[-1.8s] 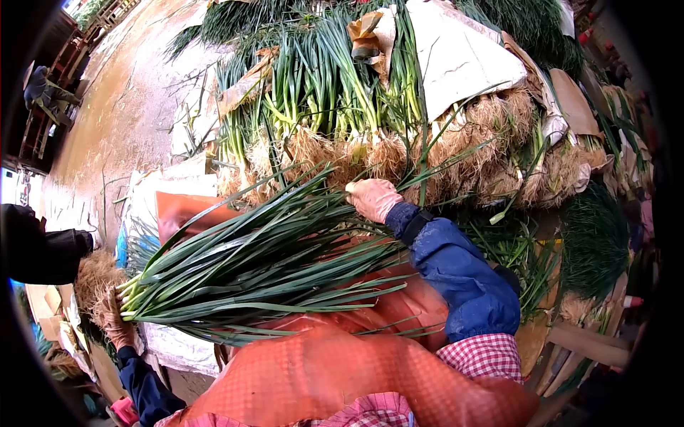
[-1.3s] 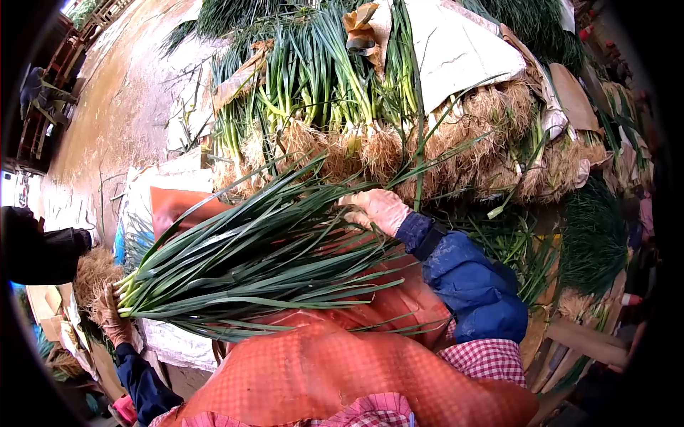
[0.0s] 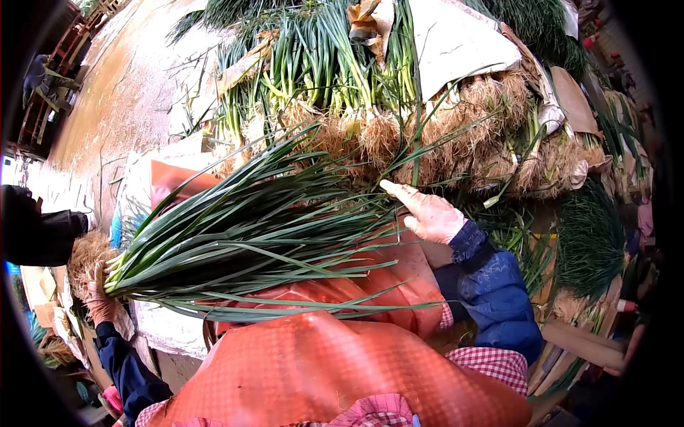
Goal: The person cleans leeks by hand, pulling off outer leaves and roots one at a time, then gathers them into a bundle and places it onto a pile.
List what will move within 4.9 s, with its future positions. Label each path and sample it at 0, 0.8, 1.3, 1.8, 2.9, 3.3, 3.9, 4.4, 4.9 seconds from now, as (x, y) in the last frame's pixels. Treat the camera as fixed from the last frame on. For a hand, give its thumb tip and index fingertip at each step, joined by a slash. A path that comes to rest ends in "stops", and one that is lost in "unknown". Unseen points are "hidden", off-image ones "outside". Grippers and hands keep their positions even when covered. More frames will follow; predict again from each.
large bundle of leeks: (219, 243) (221, 235) (224, 235) (216, 235) (224, 233) (219, 235) (219, 233) (152, 258) (96, 270)
left hand: (112, 288)/(99, 260) (120, 296)/(114, 276) (117, 296)/(109, 275) (120, 296)/(111, 275) (116, 294)/(109, 273) (117, 295)/(108, 272) (117, 289)/(109, 268) (64, 272)/(55, 245) (52, 314)/(41, 293)
right hand: (406, 215)/(388, 188) (414, 178)/(436, 172) (393, 254)/(383, 233) (335, 237)/(339, 222) (429, 185)/(428, 178) (346, 194)/(348, 196) (365, 143)/(361, 142) (189, 217)/(171, 192) (150, 250)/(145, 236)

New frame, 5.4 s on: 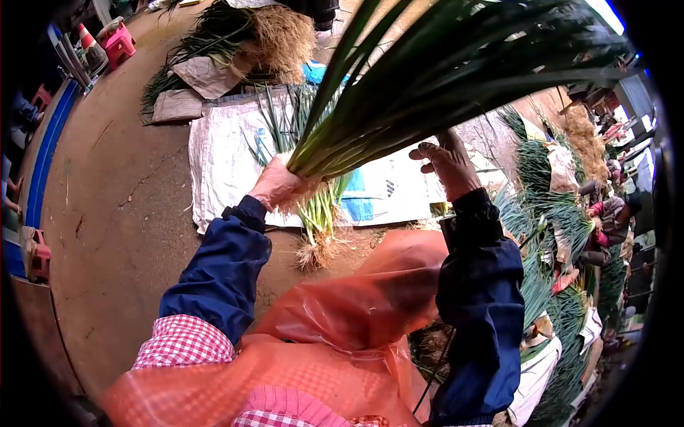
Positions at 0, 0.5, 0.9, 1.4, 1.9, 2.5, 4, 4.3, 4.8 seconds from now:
large bundle of leeks: (406, 96) (303, 161) (304, 158) (306, 160) (318, 156) stops
left hand: (311, 180)/(315, 161) (286, 223)/(281, 217) (331, 202)/(329, 202) (320, 225)/(326, 215) (298, 143)/(296, 143) (232, 304)/(236, 302) (430, 365)/(440, 358) (480, 326)/(479, 318) (509, 307)/(498, 303)
right hand: (424, 141)/(424, 123) (485, 329)/(486, 324) (453, 345)/(452, 341) (426, 348)/(425, 346) (423, 338)/(423, 336) (419, 302)/(417, 295) (509, 360)/(509, 355) (491, 326)/(487, 325) (507, 313)/(500, 310)

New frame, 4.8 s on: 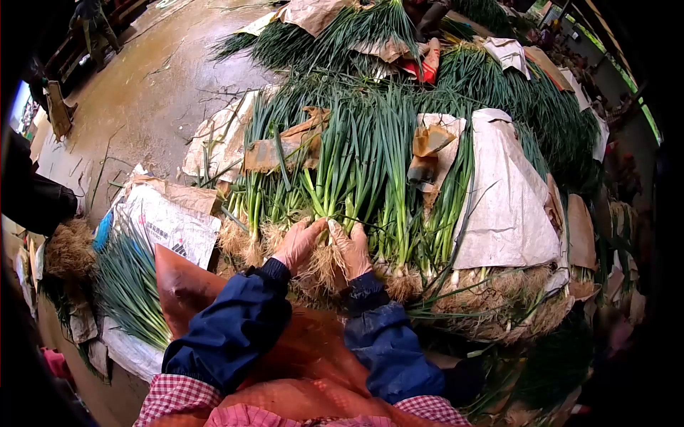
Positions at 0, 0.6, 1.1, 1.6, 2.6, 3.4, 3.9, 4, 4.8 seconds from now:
small bunch of leeks: (324, 192) (290, 287) (358, 261) (350, 290) (321, 243) (318, 243) (347, 253) (346, 252) (374, 279)
left hand: (324, 222)/(319, 225) (286, 367)/(298, 357) (334, 333)/(335, 337) (344, 370)/(349, 369) (325, 343)/(327, 342) (333, 329)/(334, 324) (349, 333)/(338, 330) (345, 331)/(337, 328) (369, 351)/(373, 341)
right hand: (337, 224)/(338, 221) (307, 258)/(296, 247) (335, 298)/(340, 293) (367, 350)/(378, 353) (323, 293)/(317, 293) (426, 339)/(436, 326) (353, 289)/(356, 284) (359, 292)/(361, 291) (406, 348)/(400, 343)

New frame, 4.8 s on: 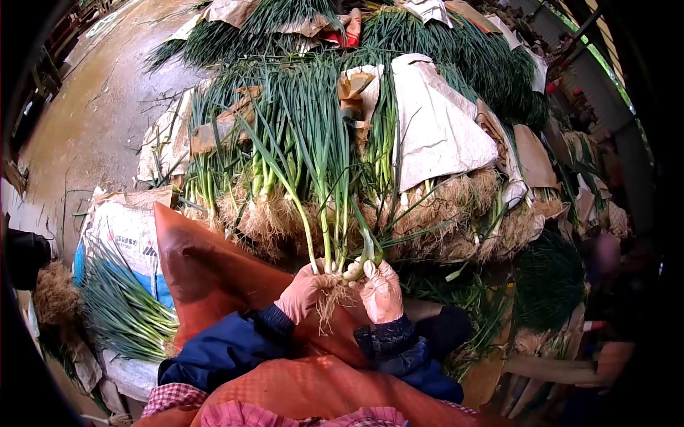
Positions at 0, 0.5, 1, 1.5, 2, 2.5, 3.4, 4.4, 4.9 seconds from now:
small bunch of leeks: (318, 203) (295, 201) (275, 203) (281, 202) (289, 204) (278, 205) (258, 201) (257, 202) (249, 194)
thin leek: hidden hidden hidden (324, 209) (341, 229) (362, 220) hidden hidden (352, 247)
left hand: (335, 275)/(337, 265) (308, 268)/(315, 267) (306, 280)/(309, 280) (299, 278)/(301, 270) (320, 279)/(321, 277) (312, 267)/(314, 272) (278, 262)/(285, 282) (280, 251)/(293, 274) (285, 255)/(293, 264)
right hand: (368, 261)/(361, 257) (360, 252)/(352, 250) (366, 244)/(361, 244) (317, 251)/(314, 249) (350, 277)/(340, 279) (367, 265)/(356, 268) (284, 238)/(276, 243) (293, 250)/(287, 253) (361, 276)/(363, 286)

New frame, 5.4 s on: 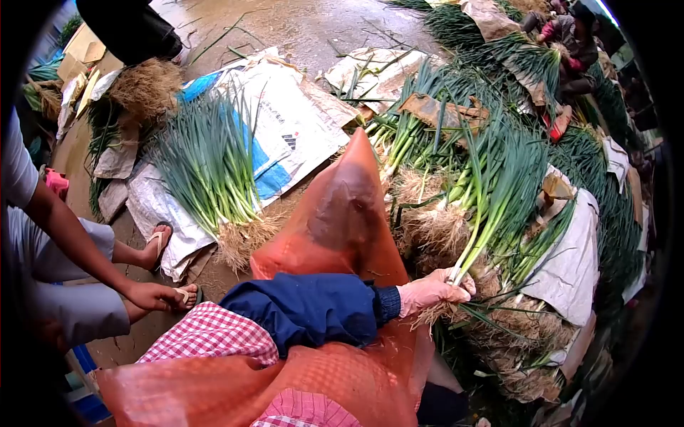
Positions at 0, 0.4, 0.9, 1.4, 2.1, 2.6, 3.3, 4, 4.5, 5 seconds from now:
small bunch of leeks: (489, 222) (466, 199) (447, 175) (429, 166) (429, 163) (437, 173) (444, 175) (454, 197) (449, 203) (457, 212)
thin leek: hidden hidden hidden hidden hidden hidden hidden hidden (494, 228) (485, 240)
left hand: (466, 295)/(469, 287) (453, 269)/(452, 268) (449, 247)/(445, 251) (444, 240)/(441, 246) (441, 241)/(434, 245) (442, 252)/(438, 255) (438, 252)/(431, 246) (445, 283)/(451, 266) (413, 260)/(422, 260) (437, 270)/(439, 273)
right hand: (478, 421)/(480, 419) (473, 262)/(478, 256) (476, 216)/(472, 212) (434, 198)/(453, 188) (524, 260)/(527, 254) (476, 258)/(486, 247) (472, 236)/(481, 243) (494, 286)/(487, 283) (472, 248)/(472, 245) (460, 265)/(455, 258)

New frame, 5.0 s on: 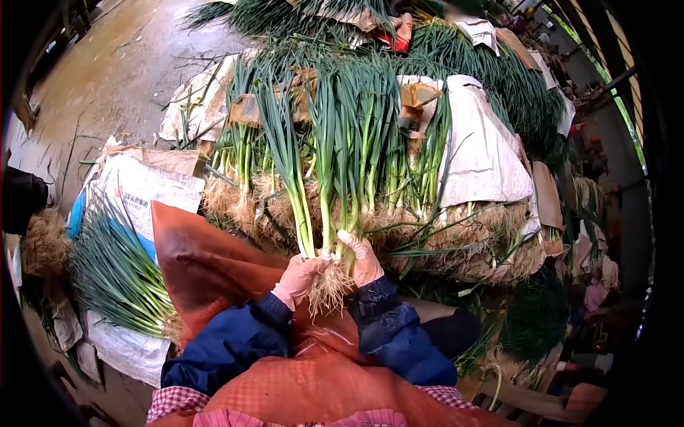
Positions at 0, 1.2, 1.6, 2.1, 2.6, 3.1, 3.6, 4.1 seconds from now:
small bunch of leeks: (308, 192) (301, 187) (294, 183) (303, 192) (300, 187) (307, 192) (304, 191) (324, 188)
thin leek: (355, 197) (526, 294) hidden hidden hidden hidden hidden hidden
thick leafy leeks: hidden hidden (361, 151) (358, 185) (365, 191) (354, 196) (423, 193) (573, 356)
left hand: (324, 256)/(329, 256) (326, 249)/(329, 249) (327, 256)/(328, 250) (337, 260)/(342, 255) (321, 257)/(337, 260) (343, 267)/(347, 253) (342, 269)/(345, 258) (361, 261)/(363, 259)
right hand: (344, 236)/(337, 232) (511, 337)/(517, 335) (360, 196)/(364, 198) (344, 242)/(351, 239) (347, 234)/(340, 227) (368, 237)/(372, 229) (431, 257)/(427, 242) (541, 395)/(547, 382)

